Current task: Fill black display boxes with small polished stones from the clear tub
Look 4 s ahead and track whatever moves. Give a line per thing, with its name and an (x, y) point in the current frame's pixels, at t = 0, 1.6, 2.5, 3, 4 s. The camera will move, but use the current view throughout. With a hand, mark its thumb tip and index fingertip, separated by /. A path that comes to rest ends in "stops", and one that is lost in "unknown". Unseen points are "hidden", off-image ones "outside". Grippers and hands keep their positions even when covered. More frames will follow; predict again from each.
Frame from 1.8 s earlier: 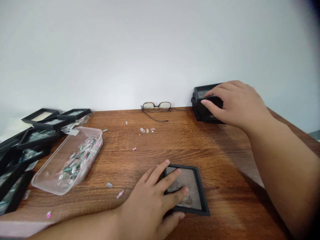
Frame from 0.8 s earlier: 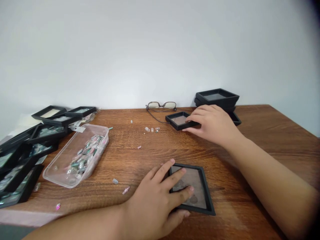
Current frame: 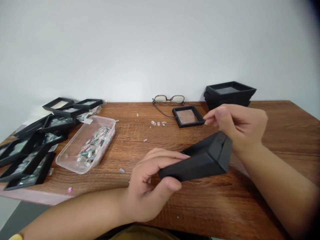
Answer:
large hinged black display box: (198, 159) (183, 150) (171, 132) (188, 139) (181, 173)
left hand: (186, 184)/(189, 167) (181, 178)/(185, 151) (140, 159)/(173, 128) (175, 173)/(190, 147) (193, 226)/(189, 142)

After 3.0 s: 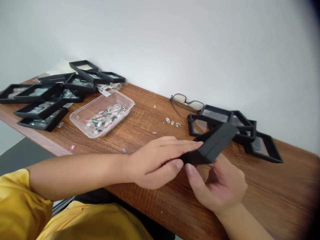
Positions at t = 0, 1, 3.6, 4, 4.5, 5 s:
large hinged black display box: (209, 145) (189, 174) (186, 172) (184, 170) (189, 166) (191, 156)
left hand: (183, 171)/(211, 153) (183, 223)/(209, 149) (187, 225)/(208, 145) (188, 220)/(202, 146) (194, 218)/(205, 139) (186, 170)/(194, 107)
right hand: (186, 162)/(186, 156) (198, 168)/(190, 178) unknown

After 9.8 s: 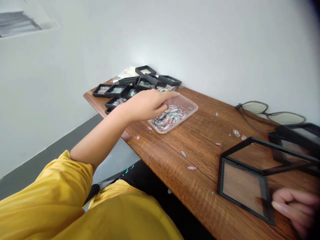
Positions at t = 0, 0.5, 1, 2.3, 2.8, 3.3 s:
small shiny polished stone: hidden hidden outside (301, 224) (260, 175) (240, 175)
left hand: (164, 103)/(178, 94) (231, 161)/(246, 175) outside/(291, 231) (298, 219)/(295, 220) (263, 221)/(255, 223) (237, 207)/(229, 204)

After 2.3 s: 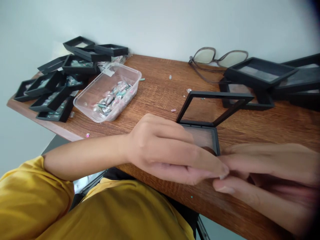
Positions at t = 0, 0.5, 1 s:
small shiny polished stone: (223, 175) (204, 131) (190, 137)
left hand: (215, 176)/(218, 173) (196, 183)/(196, 182) (186, 171)/(183, 168)
right hand: (211, 178)/(202, 172) (201, 132)/(201, 130) (197, 138)/(194, 136)

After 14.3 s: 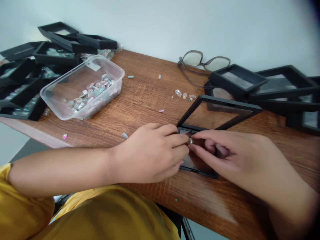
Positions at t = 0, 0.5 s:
left hand: (183, 162)/(184, 150) (183, 159)/(192, 141)

